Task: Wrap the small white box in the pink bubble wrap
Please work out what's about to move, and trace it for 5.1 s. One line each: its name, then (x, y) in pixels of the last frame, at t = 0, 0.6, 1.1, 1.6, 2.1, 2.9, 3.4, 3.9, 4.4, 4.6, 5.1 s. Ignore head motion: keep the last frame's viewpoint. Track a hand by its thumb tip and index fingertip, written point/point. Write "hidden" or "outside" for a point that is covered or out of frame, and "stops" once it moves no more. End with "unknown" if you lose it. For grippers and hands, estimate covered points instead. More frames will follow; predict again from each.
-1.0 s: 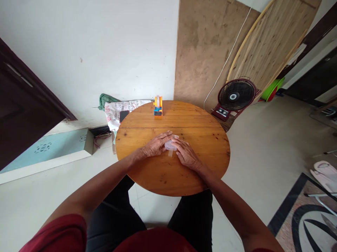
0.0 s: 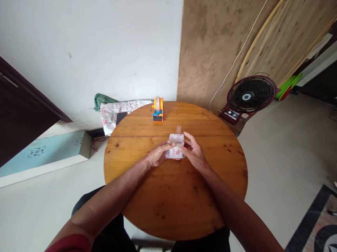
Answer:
small white box: (175, 152) (175, 150) (175, 150) (175, 151) (175, 151) (177, 152) (178, 152) (175, 150) (172, 146) (172, 142) (176, 147)
left hand: (177, 144)/(182, 143) (178, 148)/(180, 142) (178, 147)/(180, 141) (177, 147)/(180, 141) (176, 147)/(180, 141) (179, 151)/(181, 143) (181, 155)/(183, 146) (178, 150)/(179, 142) (173, 142)/(176, 137) (169, 138)/(174, 134) (174, 143)/(179, 141)
right hand: (179, 147)/(183, 132) (175, 152)/(176, 141) (175, 153)/(176, 142) (177, 149)/(179, 138) (178, 149)/(180, 141) (183, 148)/(183, 136) (187, 144)/(184, 145) (182, 148)/(178, 150) (174, 154)/(172, 144) (181, 152)/(181, 141) (175, 154)/(179, 137)

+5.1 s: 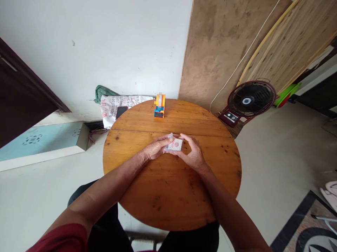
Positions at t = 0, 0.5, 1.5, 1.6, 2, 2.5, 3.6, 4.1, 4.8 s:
left hand: (174, 139)/(179, 138) (173, 141)/(173, 133) (174, 143)/(176, 137) (174, 144)/(177, 140) (173, 142)/(177, 142) (173, 143)/(175, 134) (170, 138)/(170, 135) (174, 143)/(172, 140) (170, 138)/(170, 137)

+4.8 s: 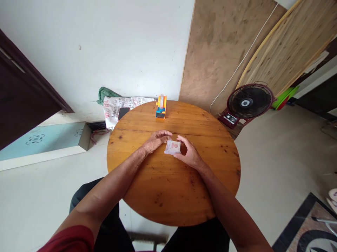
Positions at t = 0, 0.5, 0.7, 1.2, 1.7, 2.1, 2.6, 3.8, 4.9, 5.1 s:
pink bubble wrap: (173, 147) (174, 146) (174, 146) (175, 147) (174, 146) (175, 146) (176, 147) (178, 151) (181, 152) (177, 150)
small white box: (174, 146) (176, 145) (176, 145) (176, 146) (175, 146) (176, 146) (177, 147) (178, 151) (178, 155) (175, 149)
left hand: (172, 138)/(172, 136) (172, 138)/(172, 135) (173, 137)/(172, 135) (175, 141)/(174, 138) (172, 136)/(170, 135) (175, 151)/(178, 138) (176, 152)/(178, 137) (179, 152)/(180, 138) (181, 148)/(183, 149) (174, 136)/(179, 143)
right hand: (176, 154)/(177, 136) (177, 151)/(178, 136) (177, 153)/(178, 136) (182, 146)/(176, 141) (184, 144)/(184, 135) (179, 151)/(180, 135) (183, 148)/(181, 137) (184, 143)/(182, 146) (199, 133)/(196, 137) (200, 132)/(198, 132)

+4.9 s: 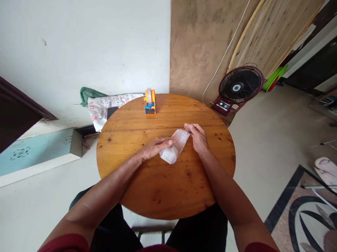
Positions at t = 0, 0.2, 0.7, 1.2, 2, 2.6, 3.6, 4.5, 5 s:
pink bubble wrap: (174, 146) (170, 145) (169, 142) (170, 145) (173, 136) (171, 140) (170, 138) stops
small white box: (171, 150) (168, 144) (166, 145) (168, 149) (167, 145) stops
left hand: (173, 143)/(177, 143) (165, 131)/(172, 137) (165, 136)/(166, 133) (170, 135)/(175, 137) (164, 133)/(165, 129) (171, 137)/(167, 132) (161, 131)/(155, 122) (153, 129)/(156, 125) (163, 143)/(167, 148)
right hand: (190, 125)/(189, 129) (192, 124)/(190, 123) (176, 135)/(176, 135) (172, 138)/(172, 135) (183, 128)/(181, 128) (178, 133)/(172, 134) (183, 130)/(184, 127) (188, 129)/(190, 124) (188, 129)/(188, 124)

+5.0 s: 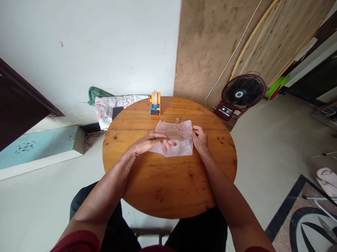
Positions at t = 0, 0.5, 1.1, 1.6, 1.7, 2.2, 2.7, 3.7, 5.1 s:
pink bubble wrap: (174, 138) (173, 147) (173, 149) (175, 146) (175, 147) (174, 147) stops
small white box: (174, 145) (174, 145) (174, 145) (203, 130) (205, 134) stops
right hand: (191, 132)/(192, 127) (191, 132)/(191, 127) (183, 139)/(184, 129) (199, 134)/(201, 126) (202, 134)/(204, 128) (181, 142)/(176, 130) (177, 142)/(178, 132) (178, 142)/(181, 131) (182, 138)/(179, 133)

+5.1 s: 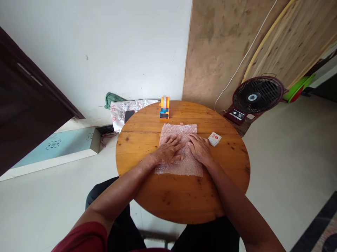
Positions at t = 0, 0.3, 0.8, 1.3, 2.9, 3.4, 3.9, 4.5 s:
pink bubble wrap: (179, 150) (178, 149) (177, 148) (177, 147) (172, 153) stops
left hand: (184, 159)/(185, 143) (183, 159)/(185, 143) (183, 160)/(185, 143) (177, 158)/(175, 143) unknown

